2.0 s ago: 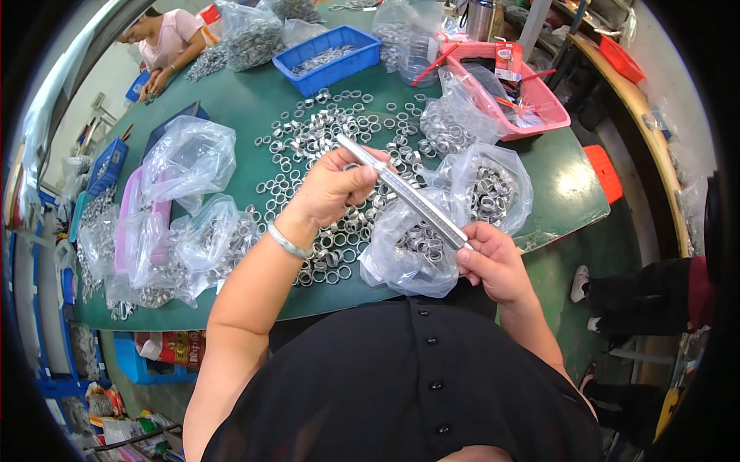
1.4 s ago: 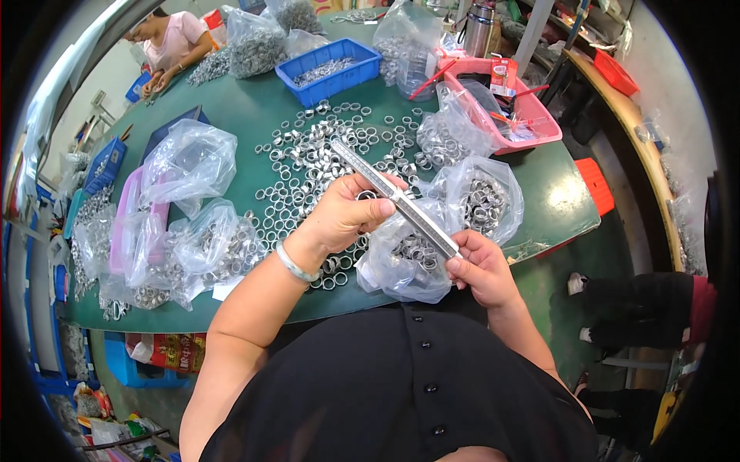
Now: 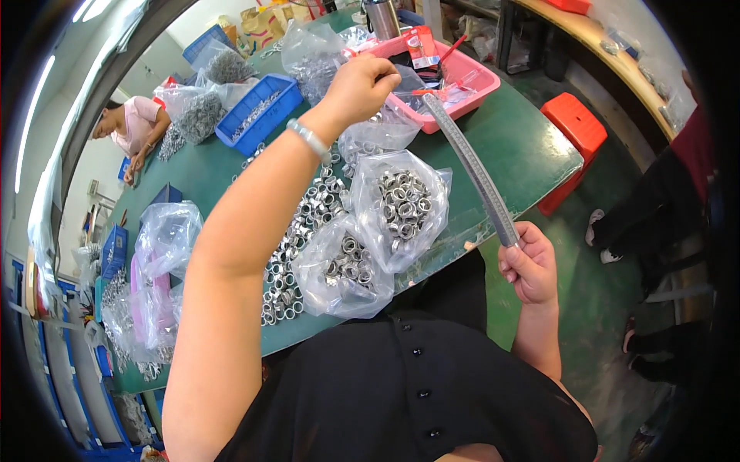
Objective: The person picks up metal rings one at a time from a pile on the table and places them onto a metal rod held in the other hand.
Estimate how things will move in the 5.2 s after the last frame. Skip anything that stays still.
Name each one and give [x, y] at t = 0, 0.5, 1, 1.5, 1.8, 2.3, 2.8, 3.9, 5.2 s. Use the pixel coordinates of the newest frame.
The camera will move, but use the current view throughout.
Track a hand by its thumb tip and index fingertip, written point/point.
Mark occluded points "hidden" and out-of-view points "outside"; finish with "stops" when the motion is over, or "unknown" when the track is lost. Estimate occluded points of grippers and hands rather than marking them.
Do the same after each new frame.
tapered metal ring-sizing rod: [475, 166] [453, 171] [325, 224] [311, 250] [305, 265] [286, 250] [288, 253] [318, 229] [321, 236]
silver metal ring: hidden hidden hidden [242, 242] [248, 250] [279, 256] [279, 261] [202, 230] hidden
left hand: [400, 83]/[395, 78] [322, 145]/[324, 135] [289, 256]/[282, 254] [228, 235]/[242, 238] [232, 241]/[254, 239] [270, 264]/[277, 244] [275, 274]/[277, 248] [199, 238]/[207, 226] [247, 223]/[251, 223]
right hand: [511, 247]/[507, 232] [494, 254]/[486, 239] [390, 283]/[386, 268] [372, 290]/[373, 279] [358, 297]/[357, 286] [345, 292]/[344, 280] [348, 292]/[345, 278] [380, 279]/[377, 264] [380, 277]/[381, 266]

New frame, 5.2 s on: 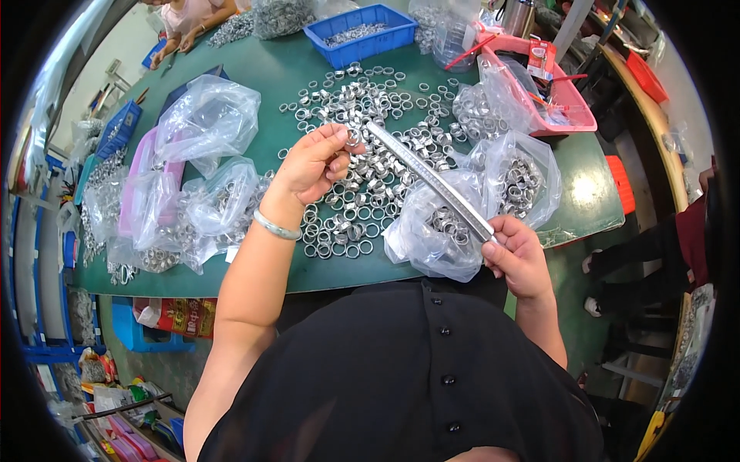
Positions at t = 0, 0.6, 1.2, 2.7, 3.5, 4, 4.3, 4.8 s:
tapered metal ring-sizing rod: [434, 180] [421, 189] [400, 181] [578, 195] [583, 138] [573, 36] [537, 23] [554, 52]
silver metal ring: [351, 137] [363, 139] [398, 179] hidden hidden hidden hidden hidden
left hand: [344, 132]/[349, 134] [350, 138]/[360, 122] [390, 186]/[389, 128] [518, 182]/[523, 162] [507, 55]/[506, 60] [585, 268]/[579, 254] [591, 350]/[603, 318] [576, 377]/[595, 329]
right hand: [486, 244]/[483, 233] [475, 251]/[471, 239] [459, 250]/[453, 235] [588, 267]/[587, 254] [586, 211]/[581, 201] [582, 101]/[574, 99] [546, 43]/[535, 47] [548, 7]/[532, 1]

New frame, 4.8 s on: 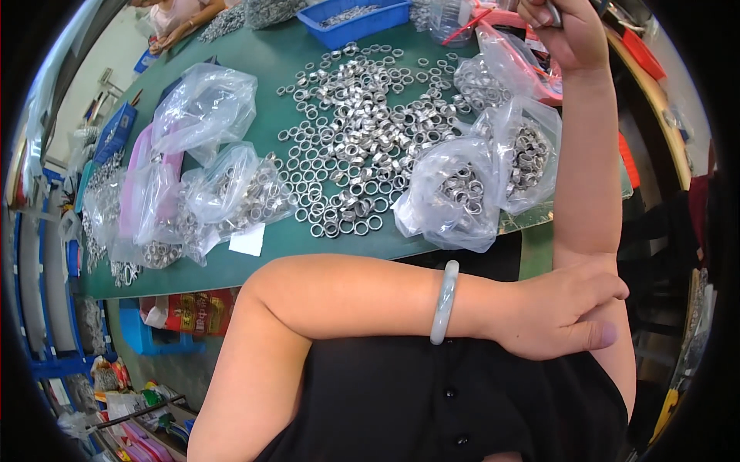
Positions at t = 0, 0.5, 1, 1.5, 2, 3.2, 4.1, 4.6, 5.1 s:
tapered metal ring-sizing rod: [553, 12] outside [425, 75] [423, 153] [381, 178] [375, 158] [380, 163] [417, 127] [413, 135]
silver metal ring: hidden hidden [361, 207] [340, 166] [382, 178] [386, 171] [256, 125] hidden hidden
left hand: [611, 341]/[622, 291] [569, 364]/[591, 329] [358, 221]/[361, 200] [338, 173]/[340, 162] [368, 183]/[380, 160] [376, 182]/[387, 154] [252, 136]/[269, 117] [283, 156]/[287, 153] [312, 200]/[310, 195]
right hand: outside outside [498, 163]/[488, 145] [500, 214]/[494, 199] [458, 233]/[450, 218] [447, 224]/[441, 209] [458, 225]/[451, 206] [482, 203]/[476, 187] [477, 204]/[471, 186]

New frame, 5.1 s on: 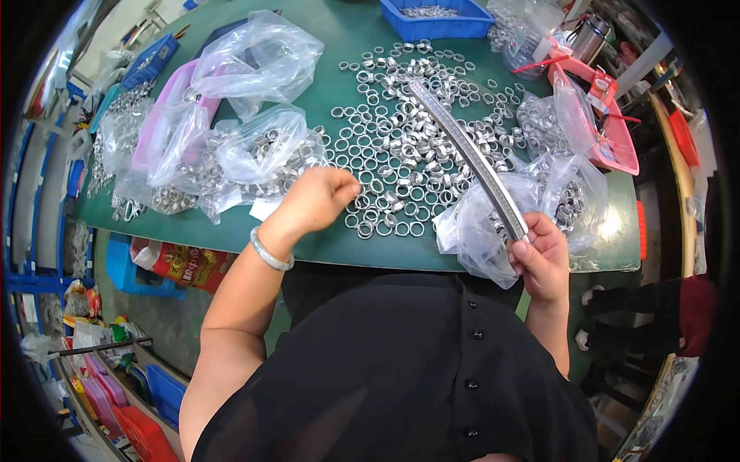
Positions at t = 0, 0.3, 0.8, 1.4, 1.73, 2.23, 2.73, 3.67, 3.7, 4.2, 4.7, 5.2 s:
tapered metal ring-sizing rod: [476, 158] [465, 158] [462, 159] [449, 181] [448, 168] [449, 169] [472, 167] [568, 197] [580, 201] [619, 214] [578, 214] [567, 191]
silver metal ring: hidden hidden hidden [389, 123] [451, 168] [460, 177] [486, 177] [558, 107] [561, 121] [588, 183] [595, 153] [587, 206]
left hand: [353, 188]/[351, 182] [342, 149]/[334, 146] [349, 143]/[342, 142] [380, 110]/[403, 123] [448, 178]/[458, 163] [461, 189]/[465, 165] [487, 188]/[491, 166] [552, 109]/[553, 107] [558, 127]/[557, 120] [579, 198]/[595, 176] [596, 156]/[595, 154] [586, 227]/[589, 202]
right hand: [517, 243]/[515, 223] [511, 242]/[509, 222] [508, 240]/[505, 223] [497, 249]/[498, 235] [497, 243]/[494, 228] [500, 248]/[497, 230] [515, 253]/[510, 234] [573, 277]/[572, 259] [582, 278]/[581, 261] [604, 283]/[602, 271] [586, 286]/[586, 273] [573, 268]/[575, 254]

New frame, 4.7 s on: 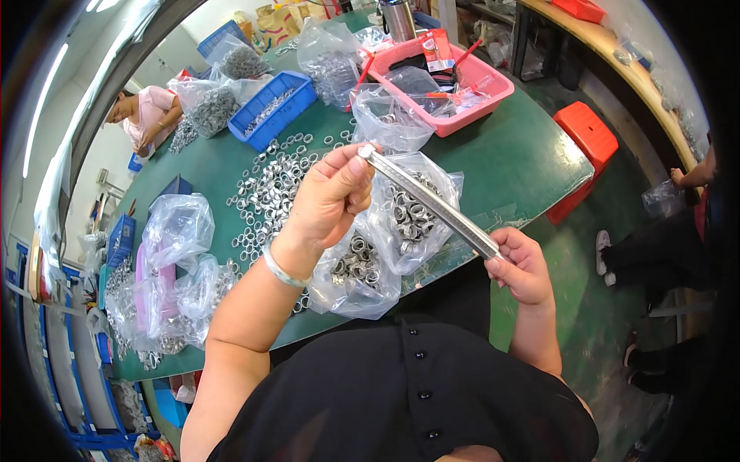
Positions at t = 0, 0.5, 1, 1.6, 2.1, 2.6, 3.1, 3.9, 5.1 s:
tapered metal ring-sizing rod: [432, 202] [397, 195] [398, 193] [402, 191] [401, 190] [400, 190] [400, 187] [400, 183] [399, 194]
silver metal ring: [367, 152] [403, 200] [404, 201] [406, 198] [406, 199] [404, 200] [403, 200] [400, 188] [404, 212]
left hand: [359, 159]/[378, 149] [410, 222]/[410, 193] [406, 217]/[411, 188] [412, 215]/[415, 188] [412, 215]/[414, 188] [410, 216]/[412, 188] [409, 216]/[411, 188] [395, 197]/[406, 178] [407, 229]/[410, 199]
right hand: [491, 261]/[487, 246] [456, 257]/[454, 240] stops

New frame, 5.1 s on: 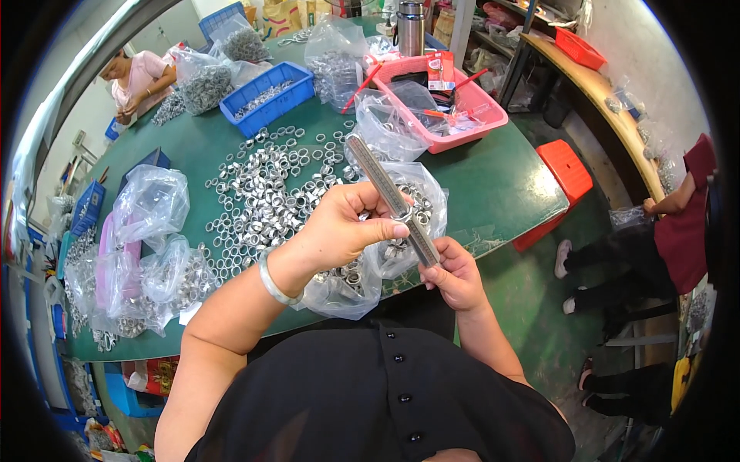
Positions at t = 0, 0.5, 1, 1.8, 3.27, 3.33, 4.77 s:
silver metal ring: [404, 216] [402, 215] [400, 213] [396, 212] [391, 206] stops
left hand: [405, 233]/[410, 205] [404, 232]/[408, 207] [402, 230]/[405, 205] [400, 228]/[402, 205] [396, 217]/[402, 198] stops

